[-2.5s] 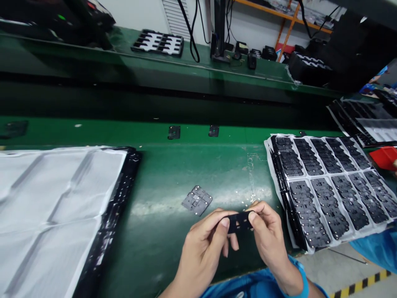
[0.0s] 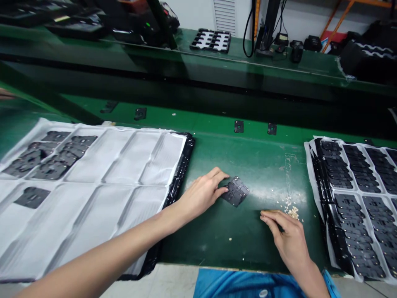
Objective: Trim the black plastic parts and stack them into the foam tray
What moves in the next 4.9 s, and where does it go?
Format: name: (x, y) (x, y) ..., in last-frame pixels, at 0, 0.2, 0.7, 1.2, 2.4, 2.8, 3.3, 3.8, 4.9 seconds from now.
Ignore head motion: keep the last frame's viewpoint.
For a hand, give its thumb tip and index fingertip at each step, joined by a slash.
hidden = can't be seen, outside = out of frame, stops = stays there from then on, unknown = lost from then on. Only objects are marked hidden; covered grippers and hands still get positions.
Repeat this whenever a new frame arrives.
black plastic plate with cutouts: (239, 127) (239, 127) (246, 122) (364, 198) outside (396, 225) (326, 203) (342, 209) (386, 223)
left hand: (225, 188)/(231, 181) (226, 171)/(227, 167) (250, 125)/(247, 119) (278, 192)/(275, 196) (297, 214)/(290, 228) (294, 212)/(289, 223) (224, 245)/(224, 219) (298, 237)/(297, 205) (293, 201)/(290, 210)
right hand: (265, 217)/(258, 216) (267, 215)/(261, 216) (272, 210)/(264, 209) (297, 194)/(297, 180) (308, 207)/(299, 211) (306, 210)/(295, 208) (311, 203)/(309, 206) (325, 207)/(315, 210) (312, 202)/(299, 207)

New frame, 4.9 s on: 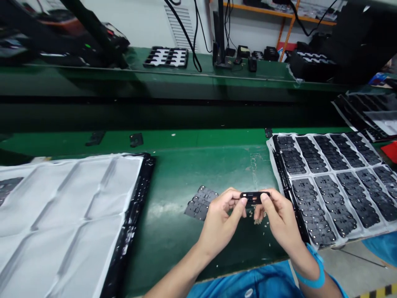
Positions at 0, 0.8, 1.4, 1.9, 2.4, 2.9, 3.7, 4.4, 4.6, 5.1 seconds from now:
black plastic plate with cutouts: (254, 197) (251, 198) (253, 199) (253, 200) (264, 194) (257, 195) (247, 205) (244, 210) (242, 212) (239, 215)
left hand: (247, 197)/(247, 206) (243, 191)/(246, 200) (244, 193)/(252, 203) (243, 192)/(250, 205) (247, 208)/(254, 208) (244, 201)/(249, 188) (238, 198)/(245, 201) (236, 202)/(245, 204) (234, 205)/(244, 207) (228, 206)/(237, 213)
right hand: (262, 194)/(255, 201) (257, 199)/(250, 214) (259, 201)/(251, 215) (258, 203)/(252, 218) (269, 197)/(263, 211) (262, 202)/(258, 191) (253, 206)/(243, 199) (250, 212)/(239, 204) (248, 213)/(238, 206) (247, 216)/(240, 208)

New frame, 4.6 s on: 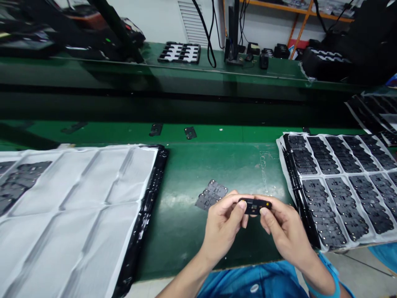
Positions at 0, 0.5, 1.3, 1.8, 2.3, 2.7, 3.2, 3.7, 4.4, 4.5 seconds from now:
black plastic plate with cutouts: (255, 206) (251, 209) (254, 215) (240, 223) (205, 208) (206, 206) (207, 202) (206, 198) (203, 203) (203, 203)
black plastic plate with cutouts: (156, 129) (156, 129) (156, 129) (156, 129) (156, 129) (156, 129) (156, 129) (156, 129) (190, 125) (191, 126)
left hand: (247, 200)/(255, 202) (240, 200)/(248, 208) (244, 211)/(254, 214) (233, 223)/(238, 224) (198, 204)/(204, 198) (199, 208)/(205, 195) (202, 207)/(205, 194) (201, 200)/(205, 187) (200, 125)/(195, 122) unknown
right hand: (261, 208)/(249, 201) (259, 211)/(251, 203) (263, 207)/(255, 217) (246, 213)/(241, 222) (234, 226)/(218, 230) (226, 213)/(214, 200) (220, 210)/(209, 201) (226, 205)/(213, 196) (234, 213)/(225, 218) (235, 212)/(225, 216)

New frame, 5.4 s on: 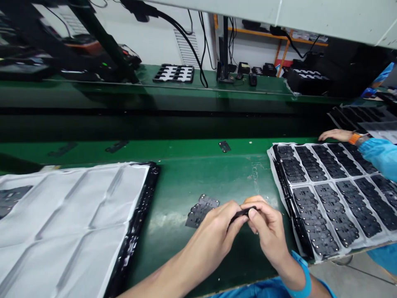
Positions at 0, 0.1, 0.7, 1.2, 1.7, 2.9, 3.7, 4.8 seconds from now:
black plastic plate with cutouts: (243, 213) (245, 211) (245, 208) (240, 209) (243, 211) (257, 208) (252, 215) (232, 230)
left hand: (242, 215)/(238, 229) (242, 215)/(238, 229) (244, 212)/(238, 225) (238, 206)/(247, 221) (237, 207)/(247, 220) (249, 207)/(256, 211) (242, 210)/(246, 218) (226, 229)/(232, 232)
right hand: (249, 209)/(239, 212) (250, 209)/(239, 213) (250, 212)/(241, 210) (254, 210)/(246, 216) (256, 212)/(245, 215) (266, 211)/(259, 218) (260, 212)/(252, 213) (241, 218)/(234, 227)

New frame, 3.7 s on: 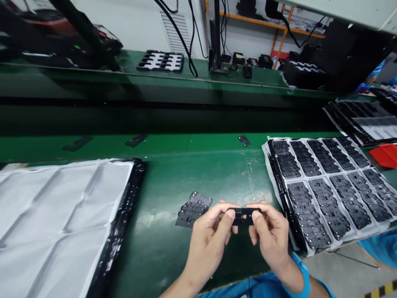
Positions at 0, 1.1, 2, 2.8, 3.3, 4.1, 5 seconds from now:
black plastic plate with cutouts: (244, 216) (225, 230) (185, 228) stops
black plastic plate with cutouts: (136, 140) (136, 140) (136, 140) (187, 163) (232, 219) (245, 212) (238, 214)
left hand: (234, 209)/(239, 217) (217, 229)/(223, 232) (165, 193)/(168, 189) (194, 164)/(192, 169) (230, 216)/(228, 229) (240, 215)/(235, 231) (232, 206)/(242, 221)
right hand: (253, 211)/(245, 211) (233, 217)/(226, 226) (213, 227)/(209, 229) (229, 206)/(225, 196) (241, 208)/(229, 213) (247, 212)/(238, 215) (251, 216)/(240, 217)

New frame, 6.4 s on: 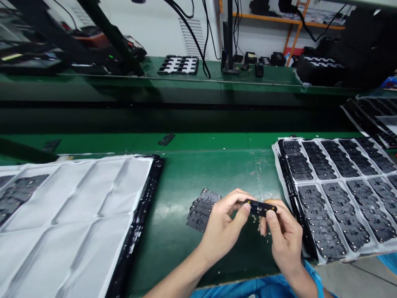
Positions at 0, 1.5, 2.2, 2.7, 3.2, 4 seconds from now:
black plastic plate with cutouts: (261, 208) (257, 215) (256, 219) (250, 221) (231, 224) (228, 225)
left hand: (251, 203)/(256, 209) (248, 207)/(254, 212) (246, 211)/(255, 213) (243, 217)/(248, 218) (224, 215)/(230, 222) (220, 216)/(225, 224)
right hand: (270, 210)/(260, 215) (265, 211)/(257, 211) (266, 212)/(256, 217) (259, 210)/(250, 218) (238, 220)/(232, 220) (233, 224)/(228, 221)

